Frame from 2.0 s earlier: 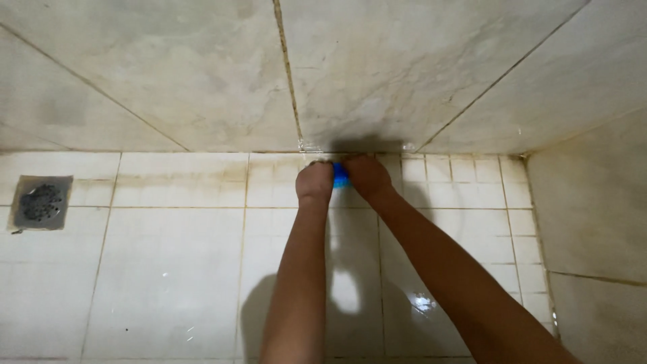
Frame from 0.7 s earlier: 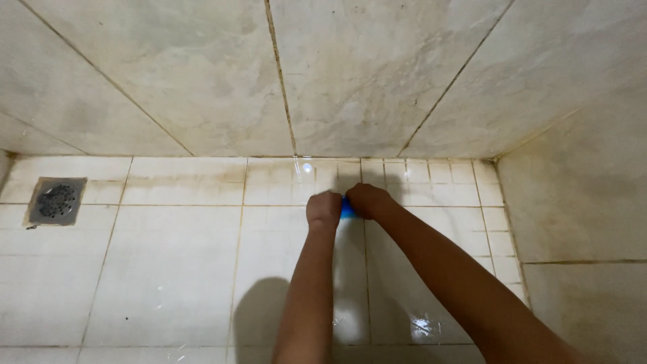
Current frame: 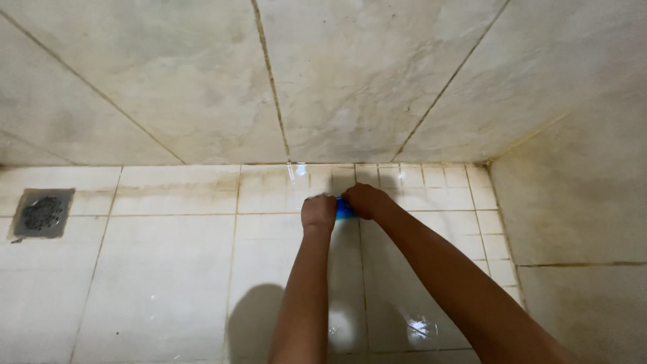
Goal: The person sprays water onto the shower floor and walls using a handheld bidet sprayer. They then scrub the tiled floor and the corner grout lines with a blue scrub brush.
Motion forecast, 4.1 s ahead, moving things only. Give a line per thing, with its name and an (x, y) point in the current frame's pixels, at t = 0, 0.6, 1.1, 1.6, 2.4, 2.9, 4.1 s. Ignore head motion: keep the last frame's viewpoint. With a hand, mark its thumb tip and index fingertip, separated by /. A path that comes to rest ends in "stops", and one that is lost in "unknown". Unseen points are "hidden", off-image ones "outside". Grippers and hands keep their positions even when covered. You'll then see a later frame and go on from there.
blue scrub brush: (342, 208) (345, 208) (342, 212) (339, 219) (382, 226) (388, 218) (380, 208)
left hand: (327, 207)/(328, 210) (330, 208)/(331, 211) (326, 210)/(328, 211) (324, 211)/(327, 214) (361, 224)/(374, 209) (370, 219)/(369, 222) (369, 210)/(369, 209)
right hand: (353, 209)/(349, 207) (359, 205)/(356, 207) (352, 208)/(346, 209) (350, 214)/(350, 215) (377, 218)/(383, 216) (400, 220)/(397, 212) (397, 206)/(392, 199)

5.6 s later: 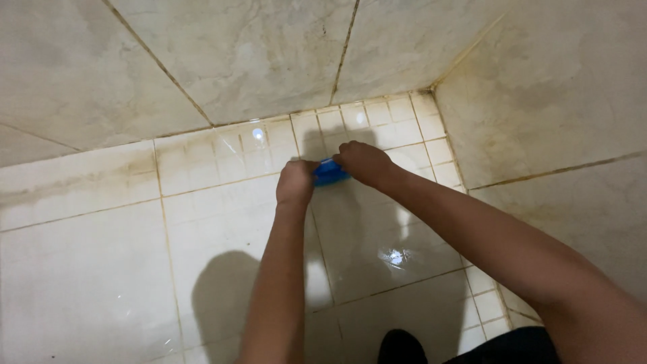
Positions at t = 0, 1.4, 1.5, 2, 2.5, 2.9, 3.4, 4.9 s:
blue scrub brush: (326, 173) (343, 170) (341, 169) (347, 170) (348, 175) (347, 176) (366, 164) (371, 158)
left hand: (314, 170)/(316, 165) (326, 171)/(329, 172) (325, 171)/(329, 169) (327, 175)/(338, 162) (336, 172)/(336, 174) (336, 177)/(337, 176) (347, 172)/(356, 165) (351, 161)/(357, 155)
right hand: (346, 168)/(340, 164) (354, 168)/(356, 166) (354, 165)/(354, 164) (364, 169)/(357, 163) (351, 159)/(351, 161) (354, 158)/(353, 159) (384, 159)/(383, 162) (391, 153)/(388, 154)

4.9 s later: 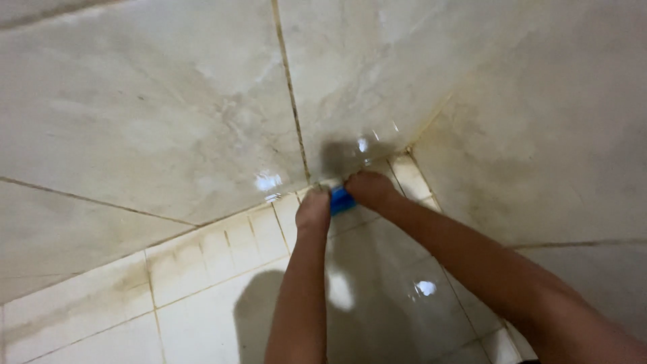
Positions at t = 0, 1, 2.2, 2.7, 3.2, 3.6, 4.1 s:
blue scrub brush: (340, 199) (353, 186) (359, 196) (359, 197) (353, 197) (351, 197) (347, 201)
left hand: (322, 205)/(327, 198) (336, 197)/(338, 198) (343, 198)/(346, 200) (343, 201)/(348, 199) (339, 196)/(339, 196) (332, 201)/(337, 198) (328, 205)/(331, 201)
right hand: (357, 191)/(355, 192) (375, 178)/(369, 173) (376, 184)/(376, 186) (376, 187)/(378, 190) (374, 187)/(373, 188) (370, 186)/(367, 187) (368, 191)/(362, 191)

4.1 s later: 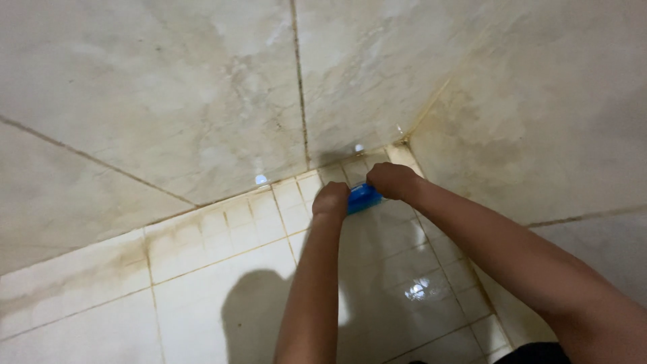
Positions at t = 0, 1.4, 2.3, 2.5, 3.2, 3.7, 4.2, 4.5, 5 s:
blue scrub brush: (360, 197) (347, 189) (337, 192) (339, 196) (335, 184) (336, 192) (331, 195) (333, 189) (334, 197)
left hand: (340, 201)/(343, 197) (327, 197)/(331, 192) (317, 193)/(318, 195) (316, 197)/(318, 199) (319, 181)/(319, 186) (314, 190)/(316, 191) (314, 195)/(318, 193) (320, 184)/(317, 187) (316, 193)/(316, 194)
right hand: (383, 188)/(376, 188) (366, 185)/(362, 182) (353, 191)/(355, 185) (355, 192)/(356, 188) (352, 177)/(358, 177) (357, 181)/(358, 182) (350, 189)/(356, 188) (349, 186)/(352, 183) (351, 195)/(356, 190)

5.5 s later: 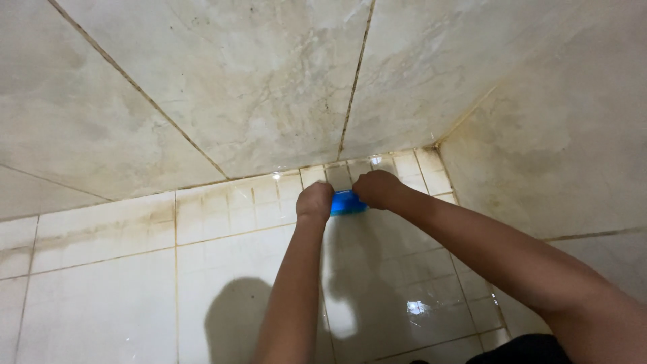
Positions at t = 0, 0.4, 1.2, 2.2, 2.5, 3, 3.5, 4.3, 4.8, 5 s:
blue scrub brush: (345, 202) (343, 197) (348, 202) (356, 205) (353, 208) (358, 211) (362, 213) (365, 213) (364, 205) (366, 204)
left hand: (323, 196)/(326, 199) (327, 190)/(328, 192) (329, 201)/(333, 200) (339, 210)/(340, 205) (340, 213)/(341, 204) (343, 215)/(343, 208) (346, 218)/(347, 211) (351, 216)/(351, 212) (346, 204)/(349, 205) (351, 208)/(352, 207)
right hand: (368, 201)/(367, 198) (356, 186)/(353, 187) (368, 197)/(361, 195) (376, 198)/(369, 200) (378, 205)/(371, 205) (378, 203)/(376, 206) (383, 205)/(377, 208) (379, 201)/(380, 205) (379, 197)/(382, 200) (380, 195)/(383, 198)

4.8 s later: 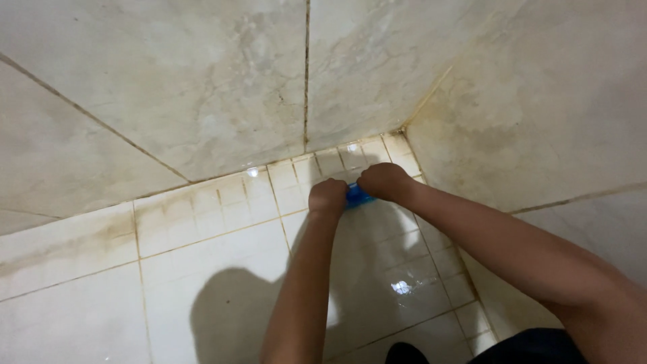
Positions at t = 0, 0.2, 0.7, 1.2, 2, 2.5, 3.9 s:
blue scrub brush: (356, 195) (358, 194) (355, 195) (358, 197) (359, 200) (362, 199) (372, 202)
left hand: (338, 195)/(340, 196) (343, 199)/(344, 198) (343, 199)/(342, 197) (347, 205)/(344, 201) (342, 200)/(346, 200) (351, 206)/(349, 203) (363, 208)/(363, 201)
right hand: (370, 186)/(374, 189) (372, 184)/(375, 187) (371, 187)/(373, 189) (373, 189)/(373, 189) (378, 193)/(379, 195) (378, 191)/(379, 192) (391, 194)/(390, 196)

